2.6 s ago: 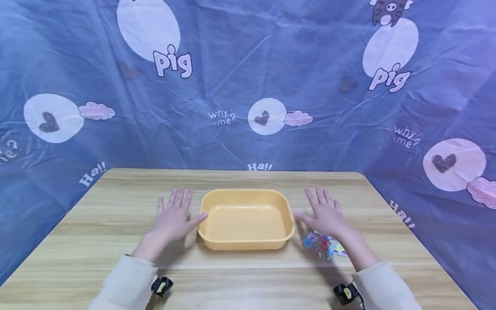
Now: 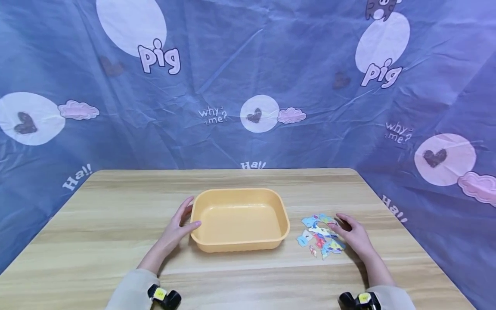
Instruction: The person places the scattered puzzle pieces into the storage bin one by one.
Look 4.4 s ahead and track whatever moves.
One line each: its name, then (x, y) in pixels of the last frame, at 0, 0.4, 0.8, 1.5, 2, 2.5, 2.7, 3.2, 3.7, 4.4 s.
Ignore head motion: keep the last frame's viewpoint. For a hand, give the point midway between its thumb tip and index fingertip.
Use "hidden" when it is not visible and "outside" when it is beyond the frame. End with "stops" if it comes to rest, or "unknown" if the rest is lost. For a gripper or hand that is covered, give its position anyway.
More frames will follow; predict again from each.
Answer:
green, yellow and red puzzle piece: (327, 220) (327, 220) (327, 220) (327, 220) (328, 219) (328, 219) (330, 218) (332, 217) (332, 213) (325, 203)
right hand: (342, 221) (340, 222) (340, 224) (340, 224) (340, 223) (341, 223) (342, 222) (343, 219) (343, 217) (335, 208)

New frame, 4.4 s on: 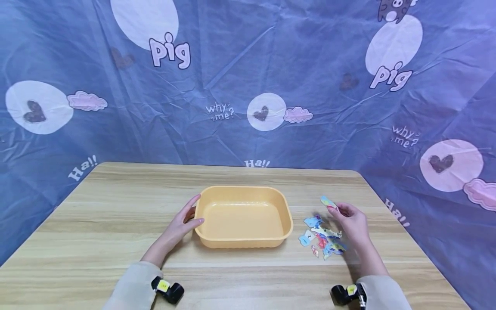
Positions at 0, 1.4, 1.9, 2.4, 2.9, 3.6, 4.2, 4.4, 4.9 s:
green, yellow and red puzzle piece: (329, 203) (288, 182) (268, 181) (249, 183) (234, 188) (221, 195) (216, 199) (216, 201) (216, 205)
right hand: (338, 209) (295, 186) (276, 185) (258, 187) (242, 193) (227, 198) (222, 202) (223, 204) (221, 208)

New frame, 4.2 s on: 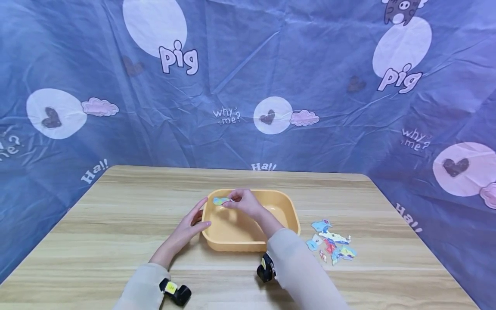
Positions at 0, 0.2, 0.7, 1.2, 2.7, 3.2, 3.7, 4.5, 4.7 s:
green, yellow and red puzzle piece: (222, 201) (223, 204) (222, 208) (223, 209) stops
right hand: (229, 205) (229, 206) (228, 211) (228, 212) (229, 205) (229, 201) (235, 195) (280, 186) (295, 188)

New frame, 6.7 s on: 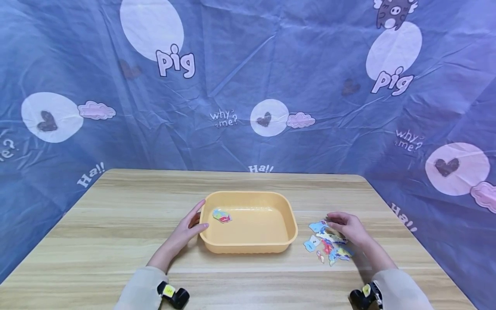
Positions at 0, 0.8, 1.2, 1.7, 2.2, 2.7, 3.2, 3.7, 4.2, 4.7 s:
light blue puzzle piece: (319, 226) (319, 226) (319, 226) (319, 226) (319, 226) (316, 224) (318, 226) (319, 226) (318, 223) (318, 216)

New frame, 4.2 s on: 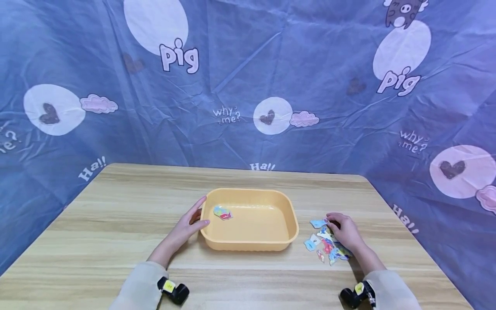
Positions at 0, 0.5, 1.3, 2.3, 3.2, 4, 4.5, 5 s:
light blue puzzle piece: (319, 223) (319, 216) (311, 200) (288, 181) (271, 178) (256, 185) (248, 190) (244, 194)
right hand: (335, 222) (335, 217) (325, 202) (302, 183) (285, 182) (270, 189) (263, 194) (256, 197)

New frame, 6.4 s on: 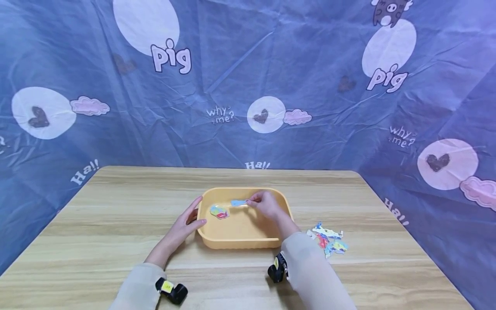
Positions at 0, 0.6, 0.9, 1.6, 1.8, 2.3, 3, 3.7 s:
right hand: (252, 204) (252, 207) (252, 208) (251, 209) (251, 210) (250, 207) (252, 198) (262, 190)

